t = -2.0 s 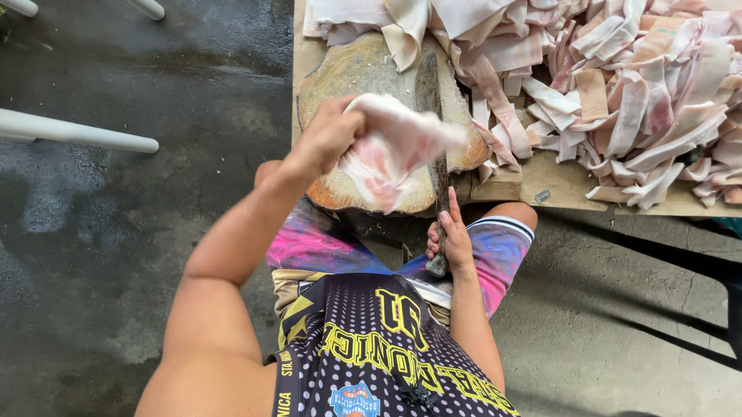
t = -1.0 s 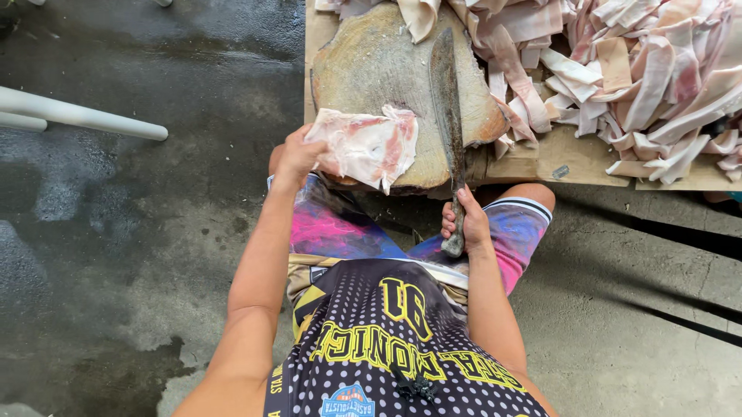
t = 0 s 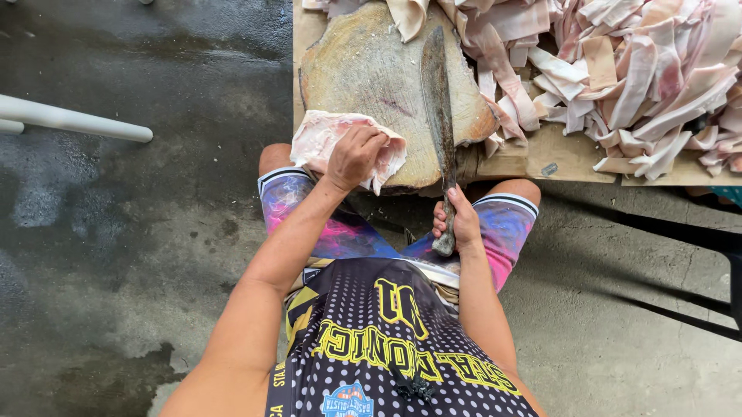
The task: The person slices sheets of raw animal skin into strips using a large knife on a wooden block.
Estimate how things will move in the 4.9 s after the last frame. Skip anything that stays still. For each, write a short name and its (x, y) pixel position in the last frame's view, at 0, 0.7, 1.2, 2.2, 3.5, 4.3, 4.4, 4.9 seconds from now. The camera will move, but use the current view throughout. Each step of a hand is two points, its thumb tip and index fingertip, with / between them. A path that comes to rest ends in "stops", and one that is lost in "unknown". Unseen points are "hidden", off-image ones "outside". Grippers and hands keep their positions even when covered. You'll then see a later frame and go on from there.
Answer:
large knife: (444, 137) (410, 148) (416, 140) (452, 186) (431, 178) (409, 189) (403, 187) (450, 157)
pink-streaked rectangular skin sheet: (345, 146) (338, 137) (332, 138) (355, 139) (350, 143) (354, 140) (351, 141) (363, 134)
left hand: (379, 145)/(383, 136) (376, 141)/(374, 132) (371, 143)/(367, 137) (358, 134)/(351, 136) (349, 144)/(345, 143) (350, 140)/(355, 143) (350, 142)/(355, 147) (363, 142)/(373, 126)
right hand: (450, 189)/(443, 176) (463, 209)/(458, 177) (475, 171)/(458, 145) (489, 246)/(484, 220) (454, 243)/(458, 218) (440, 255)/(442, 226) (432, 247)/(433, 217) (460, 232)/(465, 205)

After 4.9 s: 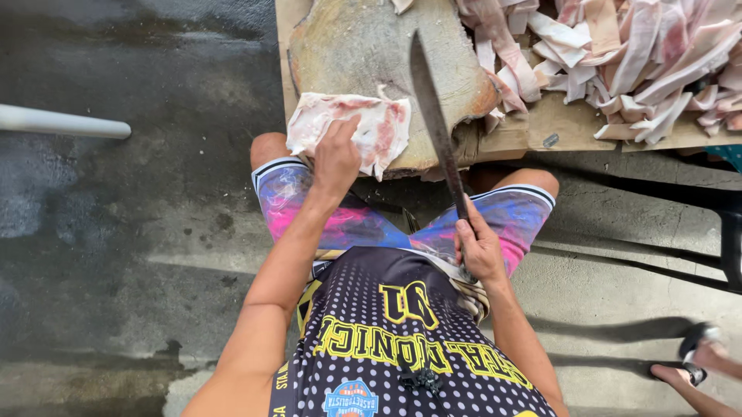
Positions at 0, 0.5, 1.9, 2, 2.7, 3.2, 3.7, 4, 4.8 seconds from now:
large knife: (443, 148) (440, 157) (446, 160) (445, 161) (460, 144) (425, 124) (423, 124) (451, 123) (482, 99)
pink-streaked rectangular skin sheet: (350, 131) (345, 129) (345, 134) (347, 137) (385, 124) (374, 123) (375, 123) (366, 136) (375, 125)
left hand: (350, 139)/(360, 122) (385, 133)/(385, 130) (331, 125)/(303, 111) (335, 128)/(318, 120) (356, 120)/(357, 113) (338, 131)/(337, 122) (338, 136)/(338, 128) (333, 134)/(332, 126) (346, 129)/(344, 119)
right hand: (457, 226)/(460, 197) (454, 226)/(456, 200) (465, 210)/(456, 190) (465, 209)/(456, 188) (459, 210)/(468, 181) (432, 196)/(442, 164) (435, 202)/(447, 175) (450, 198)/(461, 169) (447, 214)/(468, 194)

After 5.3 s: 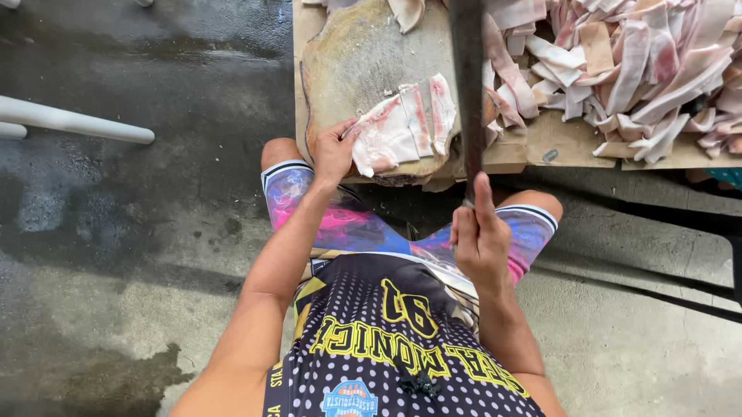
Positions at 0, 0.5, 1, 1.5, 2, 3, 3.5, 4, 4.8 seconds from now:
large knife: (471, 104) (413, 127) (387, 145) (434, 112) (411, 120) (441, 138) (462, 145) (459, 148) (467, 140)
pink-streaked rectangular skin sheet: (385, 133) (373, 141) (378, 145) (394, 132) (394, 132) (394, 132) (394, 132) (394, 132) (402, 143)
left hand: (357, 132)/(356, 123) (358, 133)/(359, 129) (354, 137)/(355, 140) (349, 135)/(350, 131) (375, 137)/(378, 124) (374, 147)/(365, 124) (464, 92)/(468, 67) outside (402, 159)/(448, 111)
right hand: (459, 213)/(480, 182) (428, 199)/(435, 169) (403, 212)/(405, 184) (423, 226)/(439, 205) (421, 198)/(430, 171) (447, 208)/(457, 177) (457, 201)/(472, 173) stops

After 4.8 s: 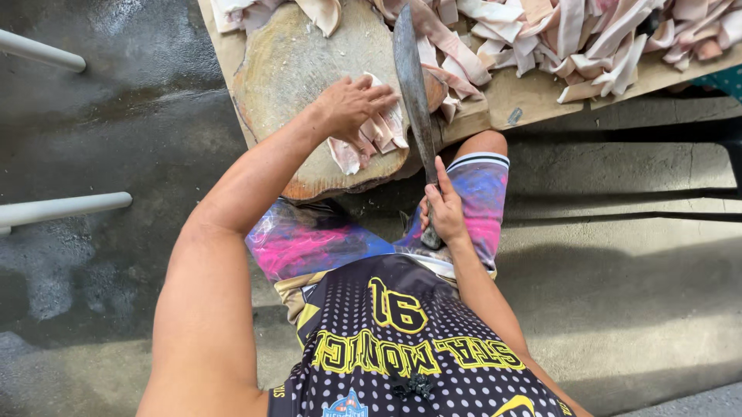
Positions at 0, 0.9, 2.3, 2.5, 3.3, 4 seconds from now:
large knife: (421, 125) (409, 129) (398, 125) (396, 127) (333, 147) (355, 151)
long white skin piece: hidden hidden hidden hidden (310, 138) (289, 147)
left hand: (362, 164)/(393, 100) (333, 138)/(336, 129) unknown
right hand: (429, 191)/(439, 161) (421, 187)/(425, 156) (414, 185)/(421, 157) (414, 184)/(421, 156) (380, 215)/(376, 182) (395, 207)/(393, 178)

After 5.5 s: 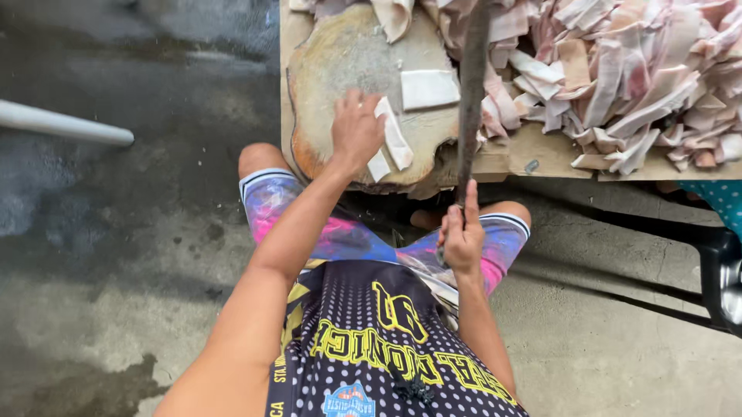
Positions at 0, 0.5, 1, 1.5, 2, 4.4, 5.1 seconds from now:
large knife: (470, 122) (450, 169) (410, 142) (401, 148) (482, 131) (478, 133) (457, 143)
long white skin piece: (388, 139) (389, 147) (424, 118) (426, 120) (432, 129) hidden hidden
short white rectangular skin piece: (429, 89) (413, 63) (371, 145) (380, 146) (414, 150) hidden hidden
left hand: (389, 120)/(384, 94) (405, 82)/(398, 78) (361, 153)/(355, 139) (357, 161)/(357, 159) (433, 134)/(390, 98) unknown
right hand: (452, 210)/(473, 181) (444, 246)/(459, 214) (416, 213)/(424, 184) (398, 226)/(413, 202) (450, 221)/(475, 195) (460, 199)/(482, 175) (447, 202)/(466, 177)

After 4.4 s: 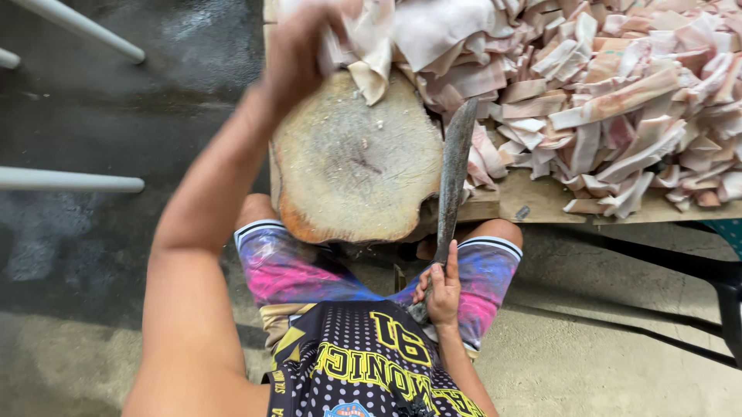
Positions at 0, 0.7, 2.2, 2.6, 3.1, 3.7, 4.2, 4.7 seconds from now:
large knife: (450, 203) (430, 213) (396, 234) (351, 235) (347, 225) (412, 241) (429, 228) (419, 230)
triangular skin piece: hidden (355, 186) (361, 177) (365, 169) (369, 163) (359, 181) stops
right hand: (434, 269)/(456, 243) (423, 271)/(441, 245) (402, 304)/(414, 269) (372, 303)/(375, 268) (357, 288)/(366, 253) (420, 319)/(431, 285) (431, 302)/(443, 271) (422, 315)/(434, 281)

